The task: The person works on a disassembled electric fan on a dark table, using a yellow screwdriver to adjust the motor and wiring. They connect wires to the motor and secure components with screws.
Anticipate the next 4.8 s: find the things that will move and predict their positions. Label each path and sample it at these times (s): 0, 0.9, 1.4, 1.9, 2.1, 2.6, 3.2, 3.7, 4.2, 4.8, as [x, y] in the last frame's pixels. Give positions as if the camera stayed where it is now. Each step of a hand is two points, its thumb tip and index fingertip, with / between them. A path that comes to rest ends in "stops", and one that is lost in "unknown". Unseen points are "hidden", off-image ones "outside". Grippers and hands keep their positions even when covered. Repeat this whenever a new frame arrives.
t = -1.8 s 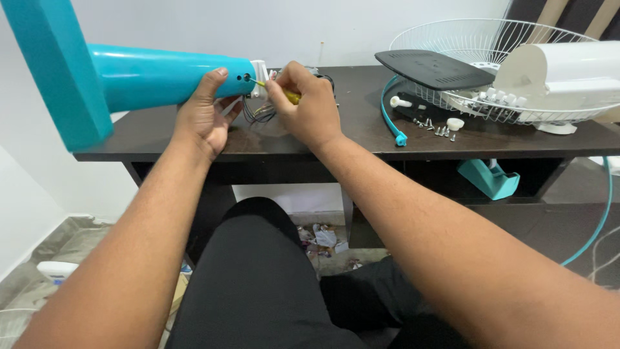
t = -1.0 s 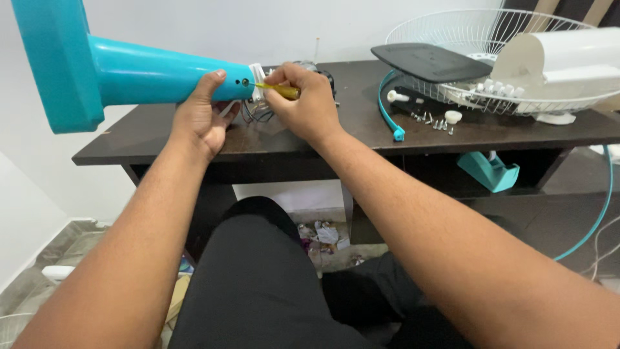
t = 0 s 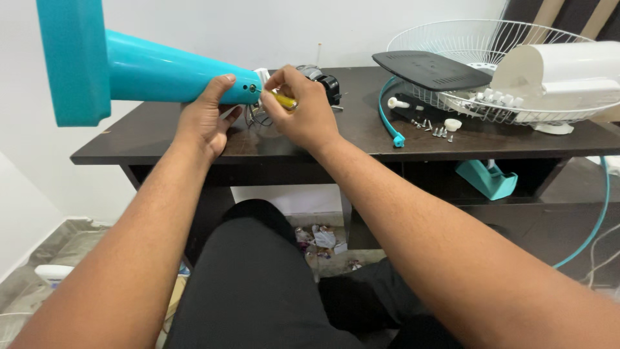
teal fan stand: [128, 68] [126, 63] [120, 56] [119, 56] [122, 56] [128, 57] [129, 59] [127, 60] [126, 60] [124, 54]
right hand: [262, 94]/[271, 89] [272, 99]/[269, 94] [267, 90]/[272, 95] [267, 85]/[272, 92] [273, 91]/[274, 90] [271, 89]/[277, 93] [275, 87]/[280, 94] [280, 80]/[279, 91] stops

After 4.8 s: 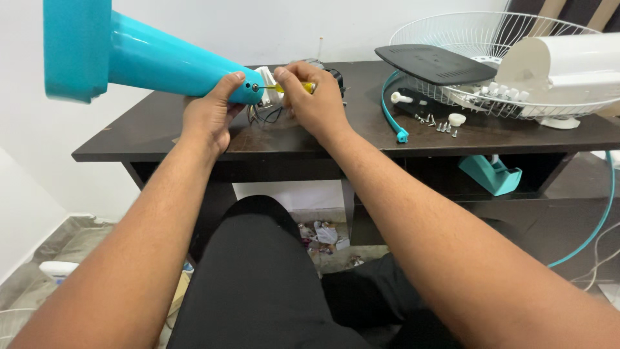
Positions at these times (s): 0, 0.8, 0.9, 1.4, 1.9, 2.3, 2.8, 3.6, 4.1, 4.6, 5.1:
teal fan stand: [129, 50] [129, 53] [128, 53] [129, 53] [125, 55] [125, 56] [127, 57] [128, 65] [146, 76] [166, 76] [163, 69]
yellow screwdriver: [289, 87] [286, 90] [286, 91] [293, 86] [351, 84] [342, 83] [343, 95] [345, 112] stops
small metal nut: hidden hidden hidden hidden hidden hidden hidden [249, 120] [296, 124] [352, 129] [419, 135]
right hand: [279, 78]/[278, 86] [273, 93]/[273, 89] [275, 96]/[272, 93] [283, 83]/[286, 78] [343, 69]/[346, 79] [333, 76]/[336, 92] [325, 88]/[352, 89] [266, 109]/[256, 114] [323, 120]/[325, 109] [420, 133]/[422, 134] [417, 147]/[422, 137]

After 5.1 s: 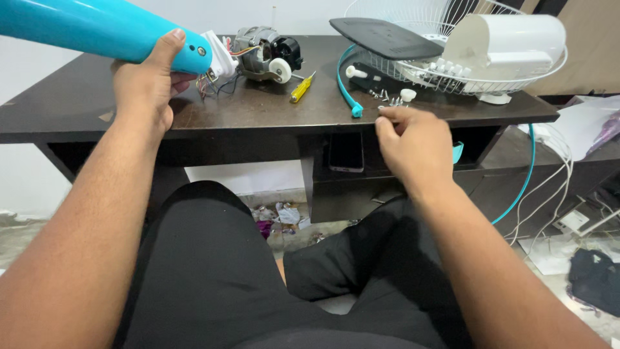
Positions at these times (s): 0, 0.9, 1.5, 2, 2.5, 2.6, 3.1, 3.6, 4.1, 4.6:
teal fan stand: [77, 21] outside outside outside [25, 3] [27, 4] [31, 9] [32, 14] [36, 14] [71, 25]
white plastic neck joint: [220, 55] [217, 52] [217, 49] [210, 41] [214, 43] [214, 43] [219, 52] stops
long metal bolt: [201, 51] [200, 51] [200, 45] [197, 42] [200, 43] [202, 44] [220, 38] [226, 26] [270, 38] [441, 98]
left hand: [177, 36]/[163, 38] [180, 37]/[156, 31] [183, 34]/[164, 30] [182, 44]/[176, 35] [186, 49]/[181, 44] [187, 49]/[181, 44] [192, 53]/[183, 49] [190, 53]/[186, 47] [192, 55]/[193, 47] [189, 55]/[186, 44]
right hand: [379, 119]/[384, 110] [255, 36]/[260, 38] [204, 56]/[202, 29] [200, 55]/[206, 37] [202, 57]/[204, 38] [202, 57]/[206, 42] [232, 30]/[243, 39] [240, 18]/[245, 51] [287, 31]/[297, 52] [445, 102]/[452, 109]

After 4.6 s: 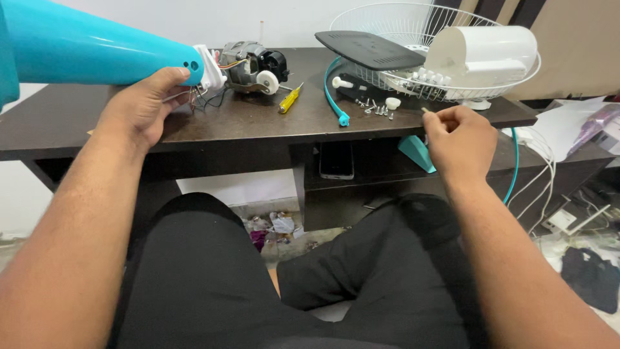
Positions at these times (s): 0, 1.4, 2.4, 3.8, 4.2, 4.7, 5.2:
teal fan stand: [68, 47] outside outside outside outside [113, 6] [158, 21]
fan motor with wires: [253, 68] [236, 60] [244, 65] [257, 70] [257, 71] [262, 72] [262, 74]
white plastic neck joint: [210, 68] [201, 63] [202, 69] [196, 65] [206, 58] [221, 64] [222, 65]
long metal bolt: [425, 111] [412, 112] stops
left hand: [183, 73]/[180, 62] [173, 67]/[174, 60] [163, 66]/[146, 50] [134, 48]/[139, 50] [100, 37]/[117, 50] [147, 38]/[141, 57] [167, 63]/[143, 62]
right hand: [429, 114]/[437, 120] [211, 86]/[217, 56] [214, 88]/[223, 68] [210, 77]/[204, 47] [218, 79]/[223, 44] [229, 79]/[235, 58] [229, 81]/[236, 59]

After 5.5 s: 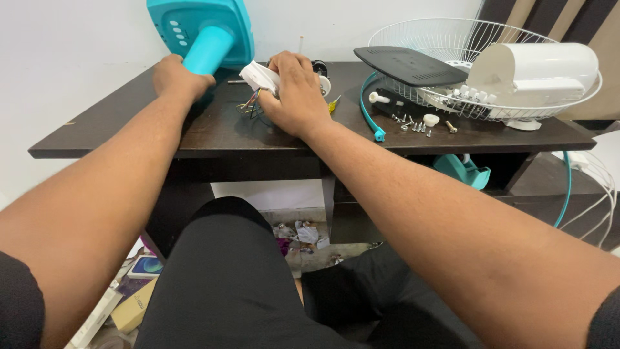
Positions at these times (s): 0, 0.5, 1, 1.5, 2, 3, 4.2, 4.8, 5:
white plastic neck joint: [260, 77] [260, 84] [264, 90] [266, 98] [271, 109] [267, 104] stops
left hand: [212, 83]/[184, 69] [240, 65]/[223, 74] [247, 86]/[234, 78] [237, 70]/[240, 94] [263, 102]/[264, 99] [278, 124]/[273, 102] [270, 123]/[274, 98] stops
right hand: [266, 94]/[274, 71] [268, 100]/[272, 75] [276, 95]/[268, 65] [299, 72]/[281, 62] [295, 60]/[285, 60] [290, 118]/[292, 116] stops

